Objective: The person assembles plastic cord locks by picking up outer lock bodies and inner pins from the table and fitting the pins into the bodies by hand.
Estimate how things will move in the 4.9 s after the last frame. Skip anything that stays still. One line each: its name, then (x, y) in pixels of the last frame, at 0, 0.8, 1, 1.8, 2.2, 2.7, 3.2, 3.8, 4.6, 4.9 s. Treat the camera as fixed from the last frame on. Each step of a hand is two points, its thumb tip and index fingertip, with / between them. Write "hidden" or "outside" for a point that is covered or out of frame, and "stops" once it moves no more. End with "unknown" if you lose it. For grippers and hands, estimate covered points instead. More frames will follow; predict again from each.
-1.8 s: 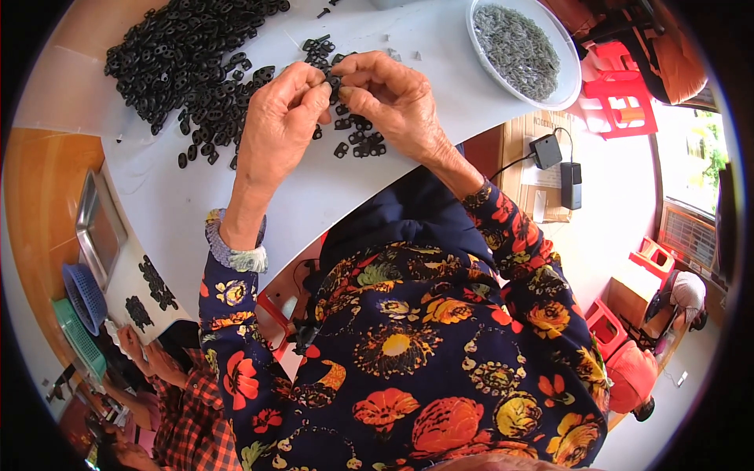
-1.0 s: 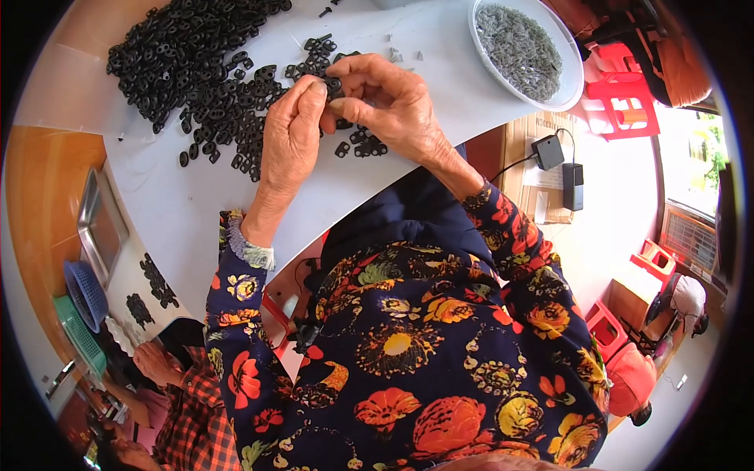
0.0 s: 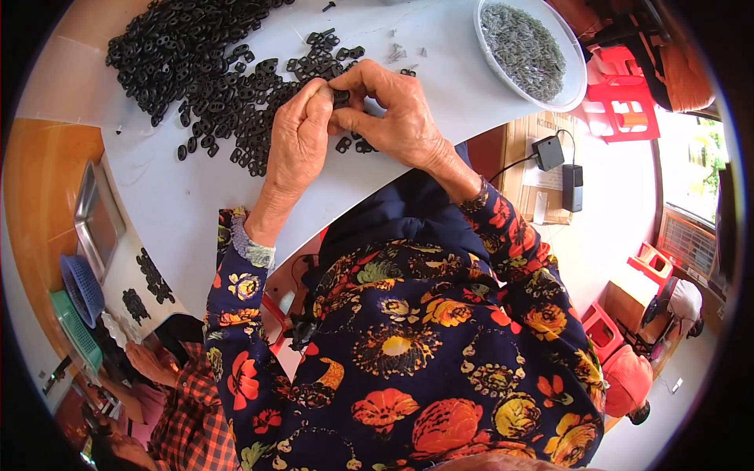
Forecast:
black inner pin: hidden hidden hidden hidden (351, 52) (337, 50) (336, 82) (331, 93) (338, 91) (339, 99)
left hand: (328, 85)/(329, 108) (329, 88)/(330, 108) (328, 84)/(327, 104) (334, 92)/(343, 126) (337, 91)/(346, 124) (336, 89)/(350, 111) (315, 75)/(333, 92) (321, 90)/(339, 99) (338, 94)/(352, 102) (334, 103)/(346, 106)
right hand: (334, 117)/(344, 91) (338, 111)/(341, 88) (337, 110)/(340, 87) outside (363, 47)/(356, 38) (352, 49)/(351, 44) (347, 75)/(339, 69) (348, 91)/(346, 88) (354, 94)/(358, 93) (416, 28)/(416, 26)

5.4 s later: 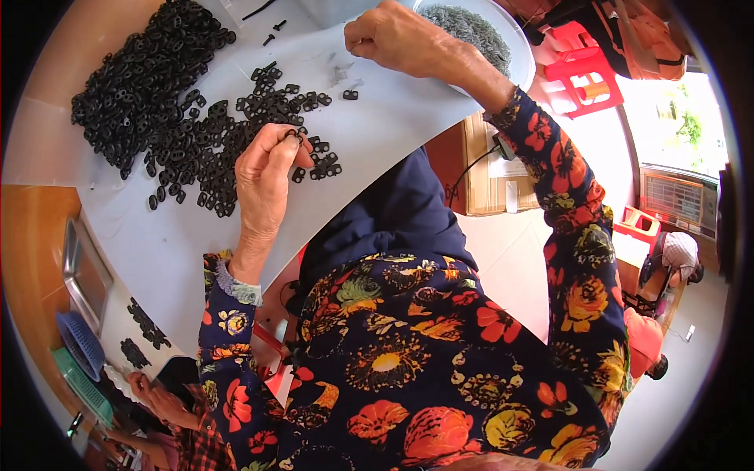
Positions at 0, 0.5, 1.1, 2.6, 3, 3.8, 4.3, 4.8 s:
right hand: (358, 47)/(356, 48) (361, 71)/(360, 68) (363, 77)/(363, 73) (312, 115)/(304, 99) (309, 117)/(305, 106) (302, 117)/(305, 119) (302, 112)/(301, 114) (299, 112)/(302, 113)

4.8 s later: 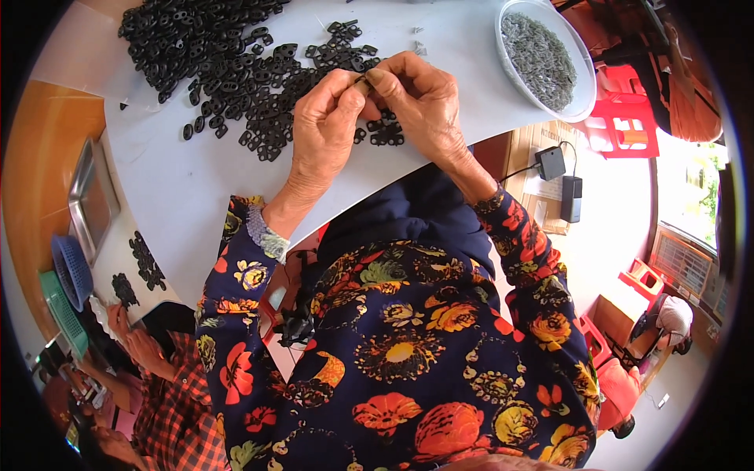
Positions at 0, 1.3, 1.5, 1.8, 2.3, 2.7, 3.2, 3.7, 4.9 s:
black cord lock body: hidden hidden (311, 49) (324, 57) (361, 73) (362, 78) (361, 75) stops
left hand: (362, 88)/(371, 92) (296, 44)/(292, 38) (310, 44)/(315, 43) (316, 45)/(332, 50) (354, 73)/(357, 69) (354, 79)/(361, 70) (347, 71)/(362, 76) (350, 69)/(352, 91) (354, 72)/(356, 87)
right hand: (375, 74)/(375, 77) (366, 86)/(368, 81) (371, 81)/(371, 78) (365, 85)/(365, 82) (383, 70)/(377, 68) (386, 70)/(378, 65) (380, 75)/(371, 68) (380, 81)/(378, 70) (382, 82)/(375, 58)

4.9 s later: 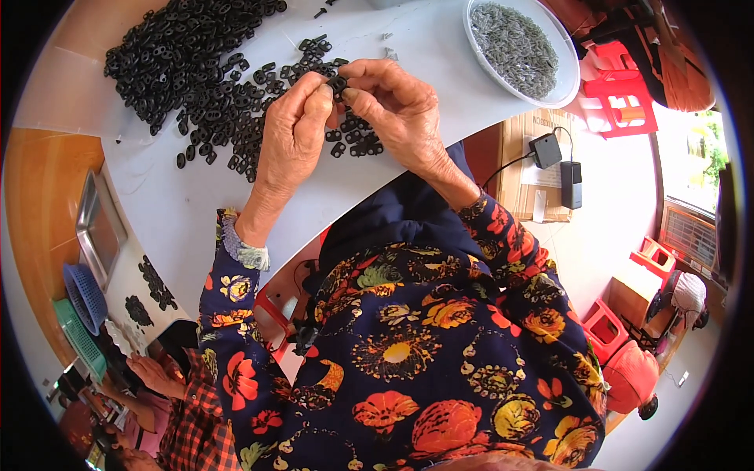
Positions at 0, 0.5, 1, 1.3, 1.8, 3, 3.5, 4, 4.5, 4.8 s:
black cord lock body: (336, 85) (336, 86) (339, 99) (340, 102) (341, 101) (343, 97) hidden hidden hidden hidden
left hand: (327, 88)/(332, 101) (327, 89)/(328, 102) (323, 93)/(315, 109) (325, 96)/(322, 110) unknown
right hand: (355, 94)/(345, 72) (353, 95)/(343, 74) (331, 121)/(338, 91) (332, 122)/(342, 96) (334, 117)/(344, 95) (335, 111)/(341, 94) outside (387, 34)/(382, 29) (325, 46)/(318, 38) (318, 41)/(311, 35)

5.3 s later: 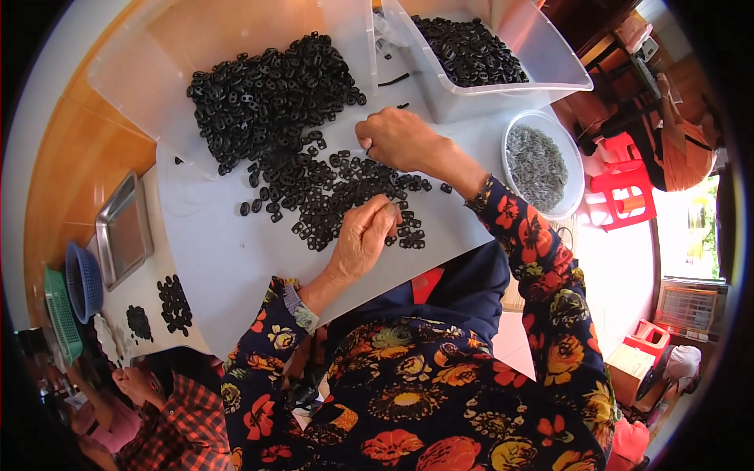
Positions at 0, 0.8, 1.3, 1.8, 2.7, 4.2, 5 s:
black inner pin: hidden (375, 158) (377, 178) (373, 178) (375, 191) (385, 201) (387, 198)
left hand: (393, 206)/(392, 221) (381, 185)/(387, 197) (375, 184)/(379, 185) (373, 182)/(379, 183) (374, 194)/(380, 196) (378, 202)/(381, 207) (385, 202)/(383, 205)
right hand: (376, 147)/(372, 142) (381, 157)/(370, 148) (385, 181)/(381, 175) (390, 180)/(387, 179) (438, 148)/(436, 146) (399, 197)/(396, 180) (399, 195)/(393, 184)

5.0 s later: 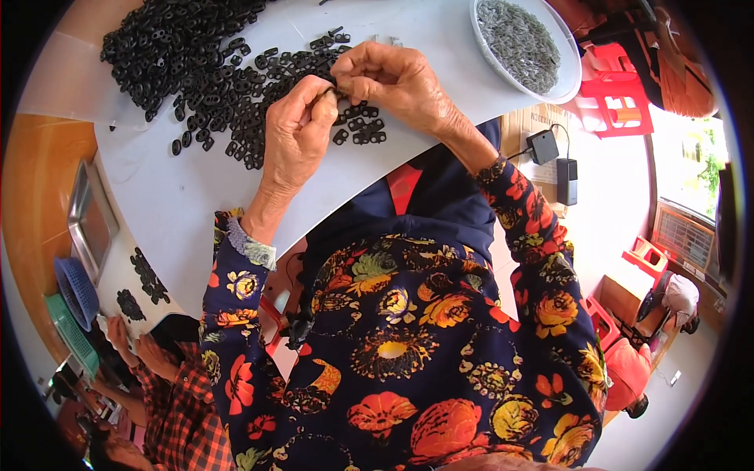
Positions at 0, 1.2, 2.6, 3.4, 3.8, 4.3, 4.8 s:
black inner pin: (333, 91) (334, 78) (327, 62) stops
black cord lock body: hidden hidden (311, 54) (327, 53) (323, 57) stops
left hand: (332, 97)/(331, 101) (337, 85)/(338, 86) (299, 51)/(314, 60) (318, 43)/(315, 63) (318, 59)/(321, 78) stops
right hand: (348, 84)/(339, 72) (337, 70)/(341, 75) (337, 68)/(326, 56) (342, 65)/(334, 44) (342, 68)/(332, 47) stops

